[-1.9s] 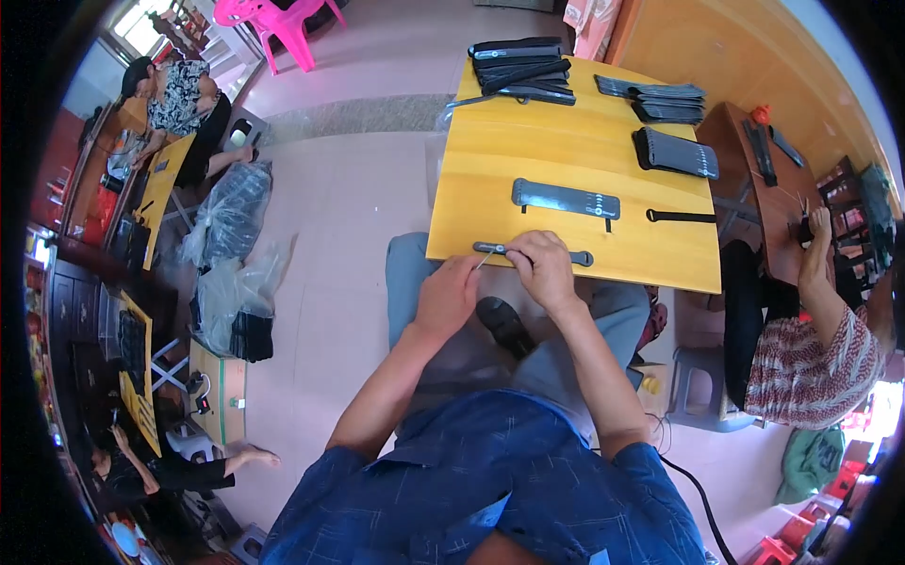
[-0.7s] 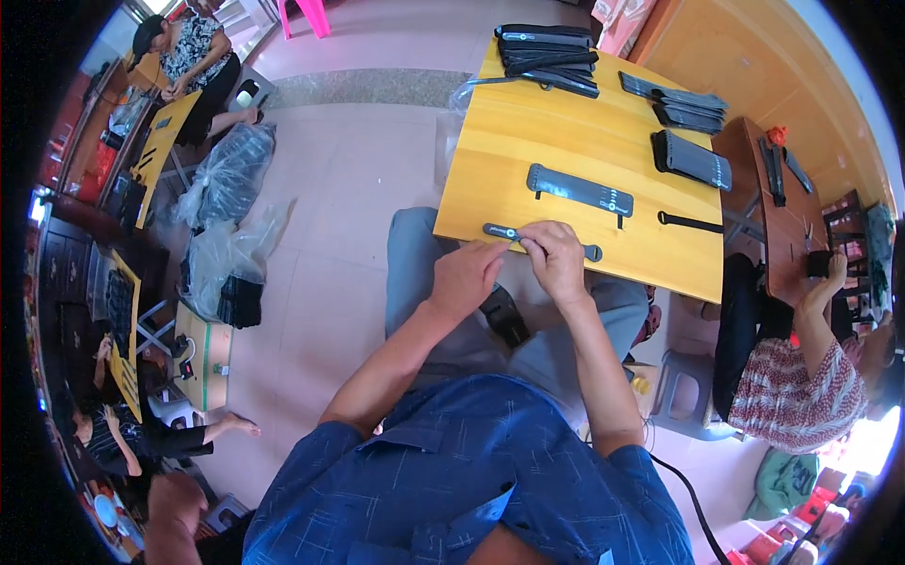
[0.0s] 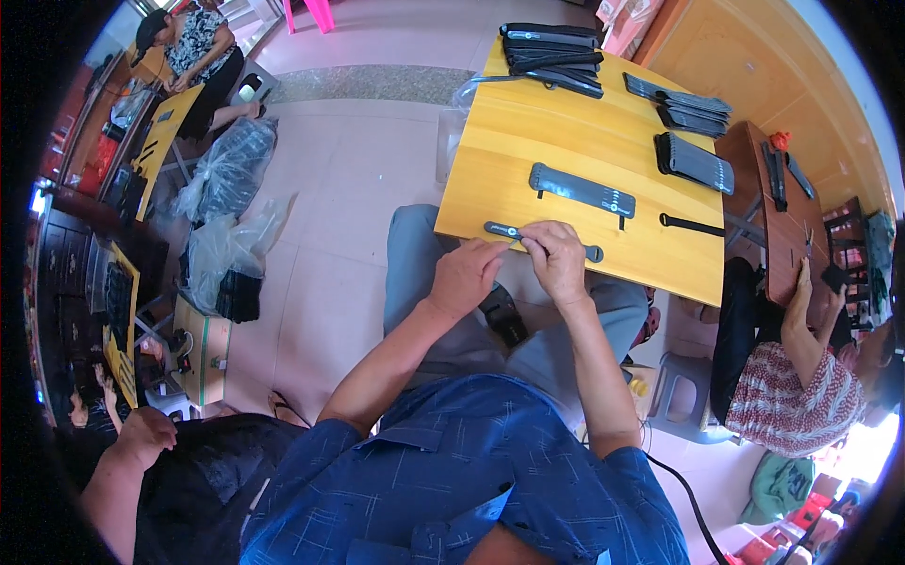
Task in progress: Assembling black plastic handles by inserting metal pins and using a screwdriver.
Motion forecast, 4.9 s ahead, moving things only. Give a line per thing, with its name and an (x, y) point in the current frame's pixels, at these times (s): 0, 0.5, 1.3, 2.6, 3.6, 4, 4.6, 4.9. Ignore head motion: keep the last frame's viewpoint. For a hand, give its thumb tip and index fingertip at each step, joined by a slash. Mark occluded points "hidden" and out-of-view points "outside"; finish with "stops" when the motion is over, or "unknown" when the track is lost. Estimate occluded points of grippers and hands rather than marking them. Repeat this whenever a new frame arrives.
left hand: (498, 261)/(506, 245) (497, 260)/(505, 243) (494, 258)/(494, 230) (491, 248)/(488, 225) (483, 235)/(488, 223) (483, 235)/(488, 224) (477, 236)/(484, 219) (476, 238)/(484, 221)

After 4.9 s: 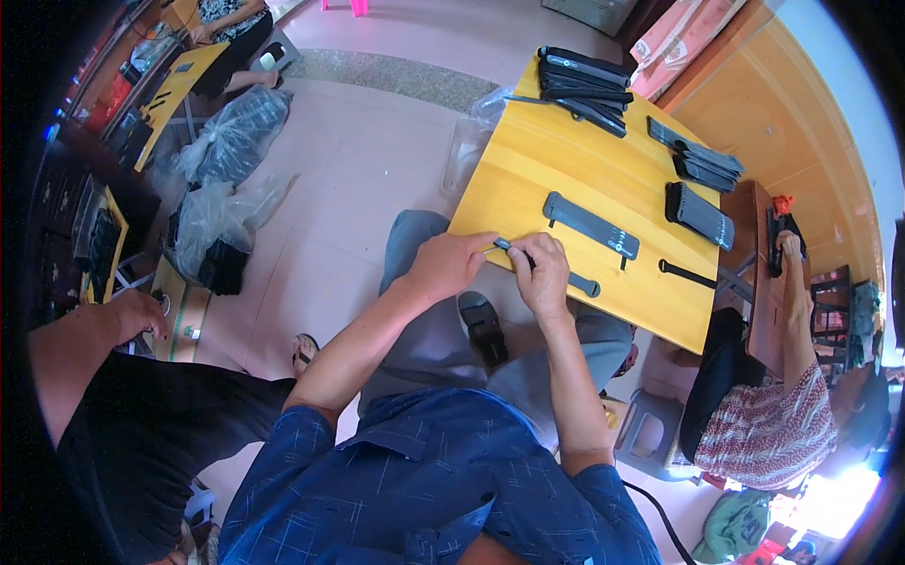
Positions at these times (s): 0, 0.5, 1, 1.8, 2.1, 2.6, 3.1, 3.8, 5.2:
left hand: (481, 255)/(491, 239) (483, 252)/(493, 240) (481, 247)/(495, 240) (479, 240)/(493, 233) (480, 245)/(491, 239) (477, 239)/(492, 235) (476, 237)/(494, 239) (477, 237)/(495, 233) (483, 250)/(494, 248)

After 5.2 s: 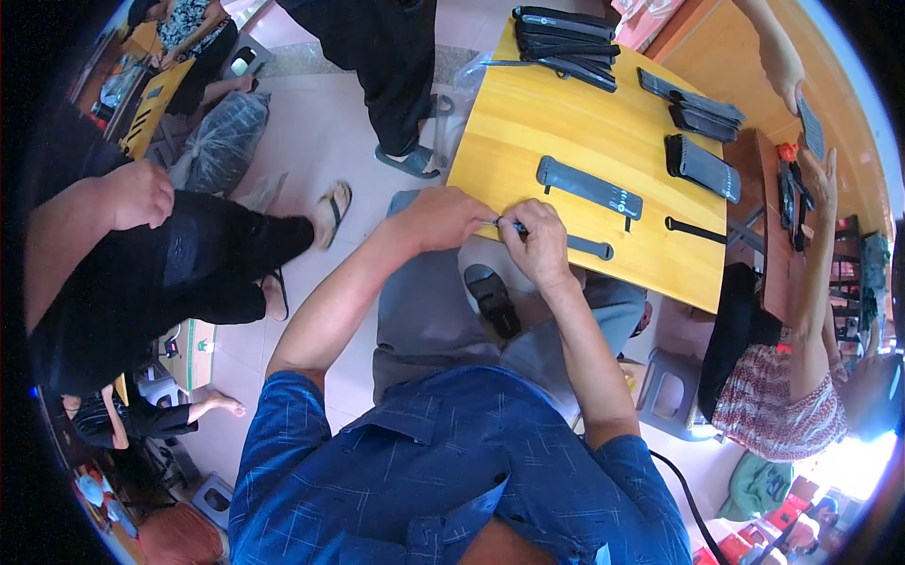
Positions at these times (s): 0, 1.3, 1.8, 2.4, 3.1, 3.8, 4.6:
left hand: (479, 225)/(490, 221) (494, 228)/(491, 238) (494, 218)/(489, 228) (478, 247)/(484, 224) (502, 259)/(509, 236) stops
right hand: (504, 222)/(510, 223) (506, 235)/(512, 230) (528, 239)/(530, 231) (528, 231)/(528, 228) stops

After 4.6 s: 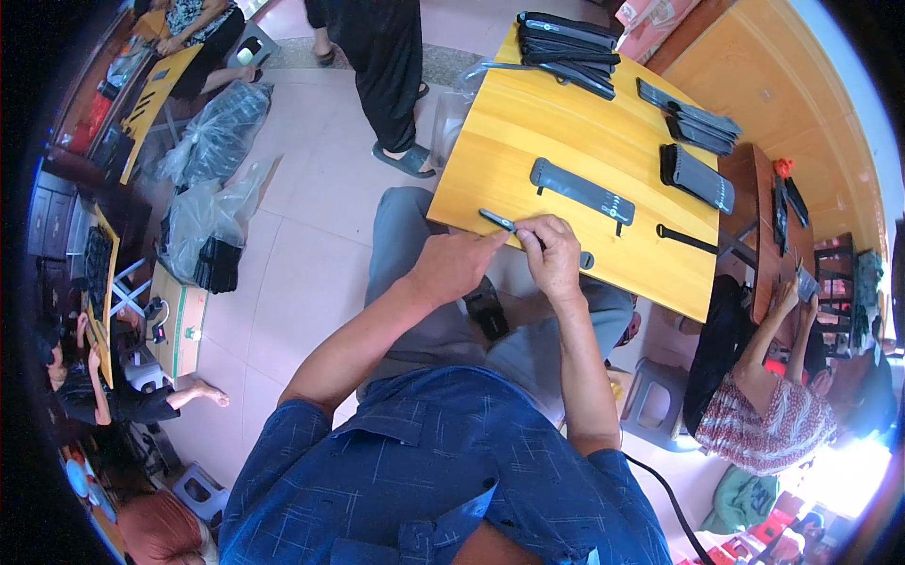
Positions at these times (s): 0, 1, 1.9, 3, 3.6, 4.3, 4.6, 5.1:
left hand: (490, 255)/(500, 238) (485, 250)/(500, 235) (482, 250)/(499, 236) (487, 247)/(504, 233) (480, 241)/(493, 212) (487, 241)/(486, 208) (484, 237)/(484, 209) (476, 235)/(480, 208)

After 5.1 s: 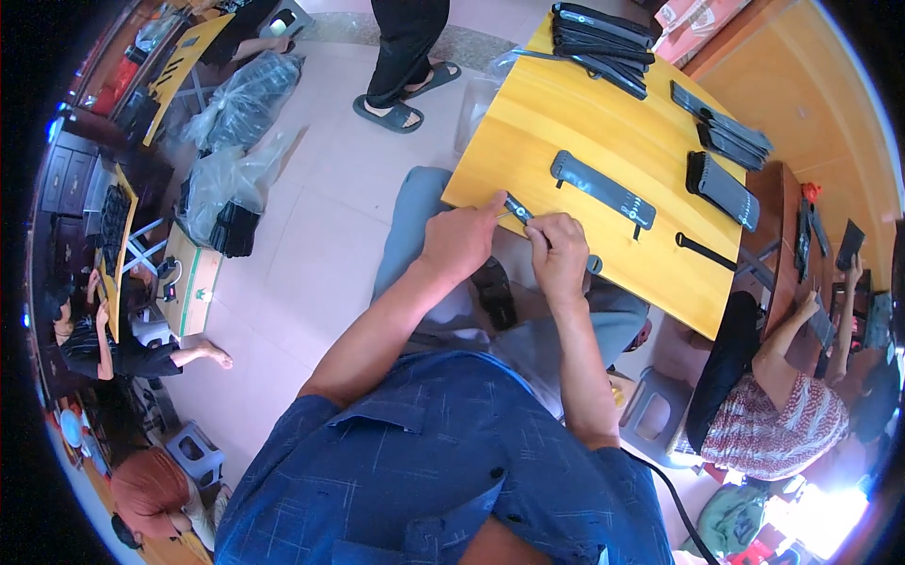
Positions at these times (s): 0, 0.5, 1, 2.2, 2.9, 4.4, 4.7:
gray strap with white logo: (549, 233) (551, 240) (549, 236) (550, 240) (531, 222) (522, 225) (522, 233)
left hand: (492, 222)/(499, 195) (455, 192)/(464, 175) (486, 229)/(481, 220) (496, 224)/(490, 222) (492, 215)/(493, 214) (508, 219)/(488, 230) (512, 231)/(504, 238)
right hand: (533, 229)/(534, 226) (536, 232)/(539, 231) (521, 222)/(527, 214) (529, 218)/(531, 218) (517, 212)/(523, 207) (512, 221)/(516, 221) (518, 234)/(520, 234)

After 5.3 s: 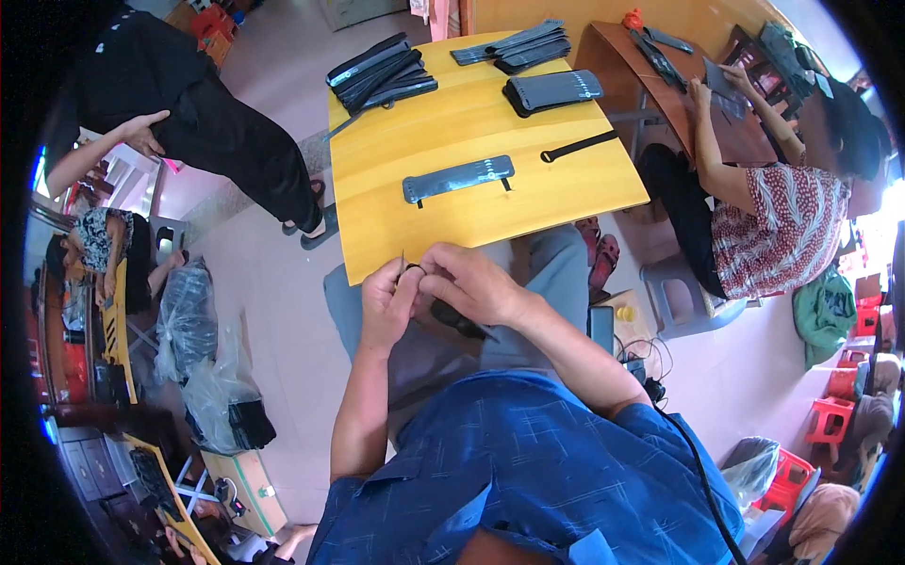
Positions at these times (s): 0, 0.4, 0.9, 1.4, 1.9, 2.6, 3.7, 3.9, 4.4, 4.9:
gray strap with white logo: (420, 274) (453, 311) (409, 269) (335, 285) (352, 292) (372, 297) (428, 244) stops
black strap with loop end: hidden (475, 334) (525, 207) (596, 178) (589, 173) (589, 164) (570, 164) stops
small yellow-handled screwdriver: (399, 277) (402, 277) (365, 310) (291, 332) (303, 337) (318, 332) (384, 280) (389, 280) (405, 267) (407, 265)
left hand: (415, 266)/(422, 281) (412, 277)/(419, 298) (345, 281)/(361, 302) (261, 314)/(279, 325) (274, 312)/(292, 325) (293, 308)/(309, 322) (384, 283)/(379, 275) (393, 282)/(386, 268) (409, 280)/(405, 259) (412, 276)/(406, 257)
right hand: (424, 283)/(435, 274) (423, 295)/(437, 286) (573, 177)/(562, 184) (636, 158)/(628, 169) (631, 164)/(644, 166) (584, 172)/(599, 157) (422, 252)/(416, 242) stops

